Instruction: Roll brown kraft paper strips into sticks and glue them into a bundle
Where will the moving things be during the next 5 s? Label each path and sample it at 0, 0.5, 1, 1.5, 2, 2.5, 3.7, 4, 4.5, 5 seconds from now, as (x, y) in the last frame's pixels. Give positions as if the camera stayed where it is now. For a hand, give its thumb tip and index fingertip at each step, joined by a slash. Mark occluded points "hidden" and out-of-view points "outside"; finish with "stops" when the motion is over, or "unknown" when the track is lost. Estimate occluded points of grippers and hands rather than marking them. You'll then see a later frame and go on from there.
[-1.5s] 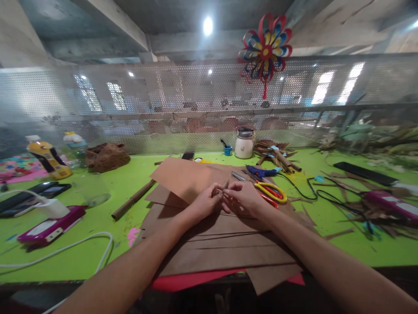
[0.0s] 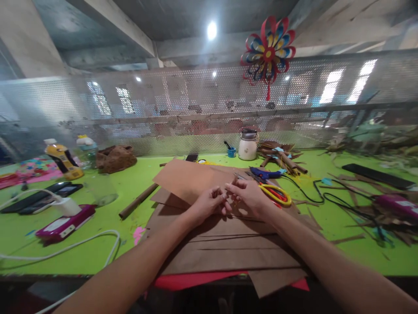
bunch of short rolled brown paper sticks: (228, 194) (230, 189) (230, 189) (231, 189) (231, 189) (226, 193) (225, 185) (226, 185) (227, 187) (230, 189)
left hand: (229, 194)/(226, 199) (227, 194)/(229, 201) (231, 194)/(230, 202) (229, 195)/(230, 200) (229, 193)/(228, 202) (228, 196)/(224, 202) (223, 191)/(223, 195) (224, 191)/(223, 195) (224, 191)/(228, 191) (218, 186)/(225, 187)
right hand: (228, 186)/(230, 193) (231, 188)/(230, 192) (229, 190)/(229, 192) (230, 189)/(232, 194) (228, 190)/(230, 193) (227, 194)/(225, 197) (230, 190)/(224, 189) (230, 190)/(224, 187) (232, 182)/(225, 187) (231, 185)/(228, 190)

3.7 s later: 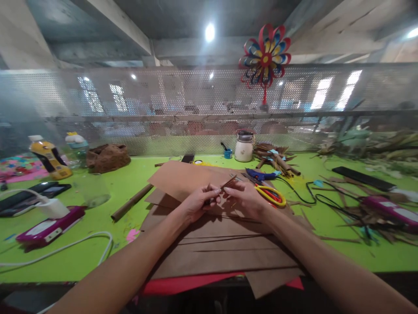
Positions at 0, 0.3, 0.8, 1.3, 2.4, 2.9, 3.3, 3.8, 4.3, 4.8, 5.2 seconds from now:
bunch of short rolled brown paper sticks: (223, 187) (223, 186) (224, 189) (227, 191) (219, 196) (221, 195) (221, 193) (221, 196) (221, 201) stops
left hand: (221, 192)/(220, 197) (222, 192)/(220, 196) (221, 192)/(225, 193) (215, 187)/(223, 188) (222, 191)/(236, 194) (220, 189)/(233, 190) (219, 189)/(226, 192) (221, 191)/(228, 193) (223, 195)/(227, 196) (143, 141)/(147, 133) (137, 200)/(131, 202)
right hand: (227, 191)/(221, 190) (227, 191)/(221, 188) (230, 184)/(222, 188) (229, 186)/(225, 191) (219, 199)/(216, 208) (219, 199)/(217, 207) (220, 197)/(216, 203) (219, 199)/(213, 196) (218, 202)/(214, 200) (221, 203)/(223, 208) (220, 203)/(222, 208)

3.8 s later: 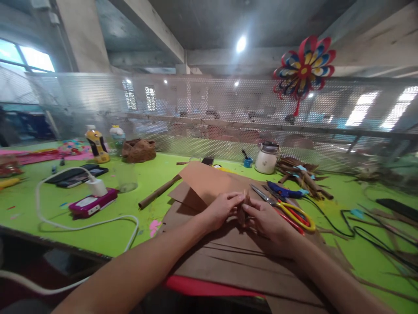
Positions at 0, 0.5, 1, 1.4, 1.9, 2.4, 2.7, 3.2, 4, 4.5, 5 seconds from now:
long brown paper stick with fringed end: (161, 191) (161, 191) (161, 190) (162, 189) (135, 116) (260, 142) (220, 175) (210, 172) (222, 175) stops
bunch of short rolled brown paper sticks: (244, 203) (243, 209) (246, 211) (247, 211) (247, 211) (247, 207) (254, 207) (277, 186) (265, 187) (256, 181) (252, 197)
left hand: (245, 198)/(251, 202) (247, 203)/(250, 204) (184, 139)/(187, 131) (162, 191)/(157, 192) (145, 136)/(139, 137) (254, 157)/(248, 159) (222, 180)/(217, 181) (215, 178)/(210, 181) (222, 185)/(220, 186) stops
right hand: (243, 206)/(235, 202) (241, 209)/(235, 206) (242, 210)/(244, 216) (241, 210)/(242, 216) (240, 211)/(243, 217) (240, 212)/(241, 215) (249, 211)/(253, 216) (275, 196)/(270, 189) (264, 192)/(261, 190) (257, 185)/(257, 187) (260, 188)/(258, 192)

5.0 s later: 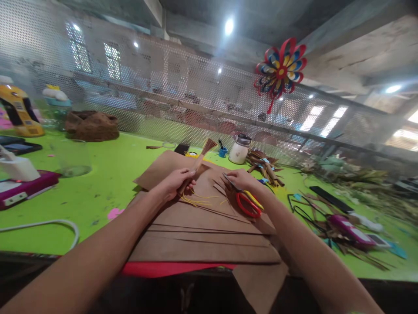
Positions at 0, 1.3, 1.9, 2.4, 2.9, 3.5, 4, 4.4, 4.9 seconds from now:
long brown paper stick with fringed end: (197, 165) (194, 161) (191, 166) (195, 167) (199, 164) (205, 163) (204, 161) stops
blue hot glue gun: (261, 181) (261, 181) (261, 181) (252, 172) (284, 151) (242, 161) (248, 169) (252, 167) (251, 167)
left hand: (197, 173)/(195, 177) (192, 169)/(193, 172) (192, 171)/(195, 173) (194, 172)/(197, 175) (198, 172)/(196, 175) (201, 175)/(202, 180) (202, 175)/(202, 169) stops
right hand: (230, 178)/(228, 181) (243, 195)/(245, 189) (256, 180)/(252, 176) (258, 177)/(251, 172) (273, 157)/(264, 156) (227, 179)/(224, 185) (227, 186)/(224, 188) (230, 183)/(226, 184) (230, 182)/(227, 180)

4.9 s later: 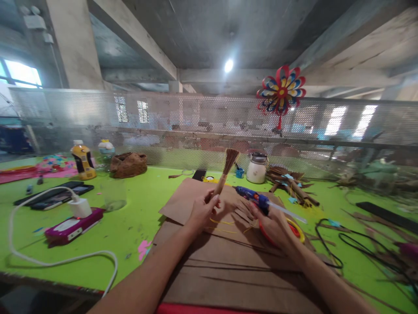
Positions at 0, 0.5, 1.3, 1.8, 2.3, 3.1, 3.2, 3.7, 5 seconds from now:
long brown paper stick with fringed end: (221, 183) (220, 190) (227, 190) (228, 190) (227, 191) (228, 192) (228, 192) (220, 192) (222, 193)
blue hot glue gun: (255, 198) (252, 202) (251, 203) (251, 203) (250, 204) (251, 204) (251, 204) (272, 191) (284, 208)
left hand: (220, 197)/(220, 194) (218, 197)/(221, 195) (224, 200)/(226, 207) (224, 202)/(227, 207) (225, 202)/(226, 208) (225, 202)/(226, 209) (225, 202)/(226, 210) (220, 200)/(220, 204) (222, 200)/(223, 202)
right hand: (251, 204)/(248, 203) (249, 211)/(246, 206) (248, 212)/(243, 206) (248, 211)/(245, 206) (248, 212)/(245, 207) (249, 212)/(247, 206) (249, 213)/(247, 206) (269, 196)/(269, 193) (255, 205)/(260, 211)

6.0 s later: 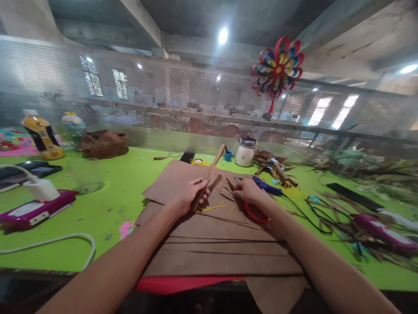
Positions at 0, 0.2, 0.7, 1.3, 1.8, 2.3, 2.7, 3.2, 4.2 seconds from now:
long brown paper stick with fringed end: (209, 176) (209, 175) (216, 173) (215, 171) (224, 174) (226, 175) stops
short rolled brown paper stick: (230, 184) (231, 177) (224, 180) (223, 181) (232, 168) stops
left hand: (209, 183)/(208, 186) (209, 182)/(208, 186) (218, 191)/(220, 186) (219, 195)/(218, 186) (220, 192)/(223, 191) (220, 190)/(222, 195) (220, 188)/(222, 196) (220, 186)/(220, 193) (220, 185)/(219, 192)
right hand: (234, 192)/(237, 195) (229, 188)/(230, 192) (220, 190)/(217, 194) (216, 191)/(219, 194) (228, 177)/(228, 179) (227, 179)/(227, 182) (226, 179)/(227, 183) (225, 180)/(225, 183) (224, 182)/(226, 187)

